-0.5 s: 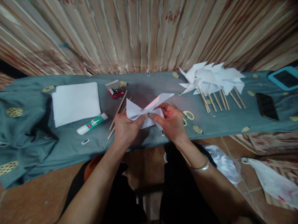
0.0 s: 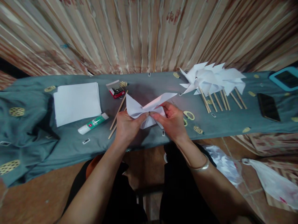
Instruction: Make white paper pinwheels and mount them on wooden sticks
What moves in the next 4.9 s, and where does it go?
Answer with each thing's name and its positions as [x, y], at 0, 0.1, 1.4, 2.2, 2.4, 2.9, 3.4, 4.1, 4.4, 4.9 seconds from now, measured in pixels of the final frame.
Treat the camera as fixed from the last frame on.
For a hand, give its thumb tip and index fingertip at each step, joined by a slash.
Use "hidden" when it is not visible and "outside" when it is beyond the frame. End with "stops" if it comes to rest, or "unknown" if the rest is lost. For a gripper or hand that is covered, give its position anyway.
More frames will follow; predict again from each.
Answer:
white paper pinwheel: [149, 111] [149, 112] [151, 115] [148, 125] [146, 129] [151, 129] [152, 122] [145, 123] [162, 127] [171, 123]
wooden stick: [119, 119] [119, 119] [119, 119] [118, 117] [119, 116] [120, 119] [127, 121] [144, 125] [145, 129] [150, 131]
left hand: [149, 114]/[146, 114] [149, 114]/[147, 114] [152, 122]/[148, 116] [121, 112]/[125, 109] [126, 112]/[130, 105] [129, 109]/[134, 105] unknown
right hand: [149, 114]/[155, 109] [150, 115]/[155, 109] [151, 118]/[158, 111] [151, 127]/[154, 116] [149, 131]/[150, 119] [155, 130]/[154, 121] [157, 124]/[157, 113] [152, 122]/[151, 113] [173, 121]/[169, 114] [184, 118]/[180, 107]

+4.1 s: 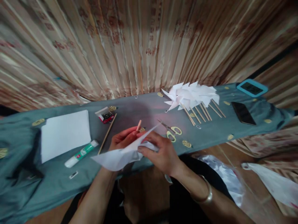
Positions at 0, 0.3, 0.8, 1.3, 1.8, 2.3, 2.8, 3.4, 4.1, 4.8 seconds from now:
white paper pinwheel: [130, 151] [145, 154] [150, 151] [151, 155] [151, 154] [151, 155] [151, 154] [148, 142] [143, 144] [144, 142]
wooden stick: [130, 152] [131, 157] [134, 160] [135, 161] [135, 161] [135, 161] [135, 161] [131, 164] [128, 174] [128, 168]
left hand: [139, 135]/[139, 131] [141, 138]/[142, 133] [148, 145]/[150, 141] [147, 148]/[149, 140] [146, 148]/[149, 140] [145, 148]/[149, 141] [144, 150]/[148, 143] [145, 150]/[146, 148] [142, 152]/[142, 147] [139, 147]/[143, 145]
right hand: [137, 148]/[136, 140] [154, 146]/[150, 141] [162, 144]/[154, 138] [161, 149]/[153, 140] [162, 150]/[153, 139] [162, 151]/[153, 140] [162, 146]/[154, 140] [150, 142]/[152, 137] [144, 145]/[144, 138] [144, 143]/[145, 139]

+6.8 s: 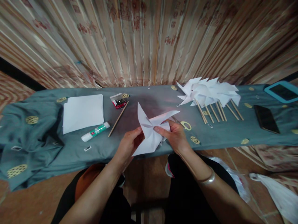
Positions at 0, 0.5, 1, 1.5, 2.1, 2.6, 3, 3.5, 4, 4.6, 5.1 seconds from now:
white paper pinwheel: [153, 128] [149, 137] [156, 149] stops
left hand: [148, 128]/[152, 129] [150, 135]/[149, 131] [153, 136]/[154, 136] [154, 138]/[155, 135] [152, 140]/[154, 137] [152, 139]/[154, 138] [151, 141]/[154, 137] [151, 140]/[153, 138] [151, 140]/[154, 138] [152, 141]/[154, 137] [151, 137]/[152, 136]
right hand: [154, 128]/[156, 126] [157, 134]/[157, 134] [163, 145]/[157, 137] [164, 144]/[157, 136] [163, 146]/[156, 136] [162, 146]/[156, 134] [162, 145]/[157, 136] [162, 147]/[157, 137] stops

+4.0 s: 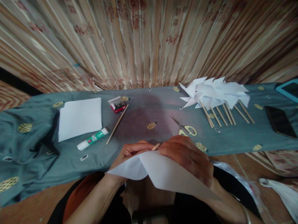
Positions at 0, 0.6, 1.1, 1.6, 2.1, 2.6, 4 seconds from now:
white paper pinwheel: [158, 169] [157, 169] [157, 166] [157, 167] [156, 169] [156, 168] [154, 151]
wooden stick: [138, 166] [138, 166] [138, 164] [139, 165] [138, 165] [138, 165] [136, 186]
left hand: [153, 154]/[155, 149] [153, 155]/[155, 149] [153, 149]/[154, 148] [152, 150]/[154, 149] [154, 149]/[156, 149] [153, 147]/[153, 147] [155, 162]/[153, 153]
right hand: [164, 162]/[160, 153] [165, 164]/[160, 154] [164, 163]/[160, 153] [163, 162]/[159, 153] [164, 164]/[159, 154] [163, 162]/[158, 154] [155, 151]/[153, 145]

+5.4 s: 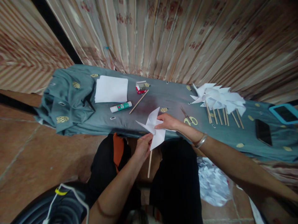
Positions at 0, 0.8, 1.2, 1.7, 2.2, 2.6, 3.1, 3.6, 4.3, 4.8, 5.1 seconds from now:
left hand: [156, 134]/[155, 134] [157, 136]/[157, 137] [157, 137]/[157, 138] [155, 137]/[156, 138] [155, 136]/[156, 139] [155, 137]/[154, 142] [155, 134]/[156, 141] [155, 134]/[156, 143] stops

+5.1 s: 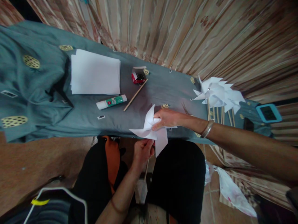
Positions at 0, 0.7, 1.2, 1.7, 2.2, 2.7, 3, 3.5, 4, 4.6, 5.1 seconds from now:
white paper pinwheel: [152, 129] [154, 130] [165, 124] [166, 124] [164, 125] [165, 120] [169, 121] [173, 123] [170, 123] [175, 117] [173, 114]
wooden stick: [149, 156] [151, 157] [158, 153] [160, 150] [160, 151] [155, 145] hidden hidden hidden [153, 133] [150, 129]
left hand: [157, 137]/[153, 150] [158, 140]/[157, 147] [167, 137]/[164, 144] [169, 134]/[166, 142] [169, 136]/[164, 140] [167, 133]/[162, 132] [167, 134]/[165, 133] [169, 134]/[166, 135] [168, 133]/[164, 135] [167, 126]/[167, 130] [165, 122]/[165, 126]
right hand: [153, 130]/[158, 127] [154, 129]/[158, 127] [177, 106]/[171, 110] [171, 117]/[167, 115] [166, 119]/[164, 116] [172, 117]/[166, 108] [174, 123]/[168, 111] [178, 125]/[171, 112] [175, 124]/[169, 113] [178, 121]/[175, 115] [176, 118]/[174, 115]

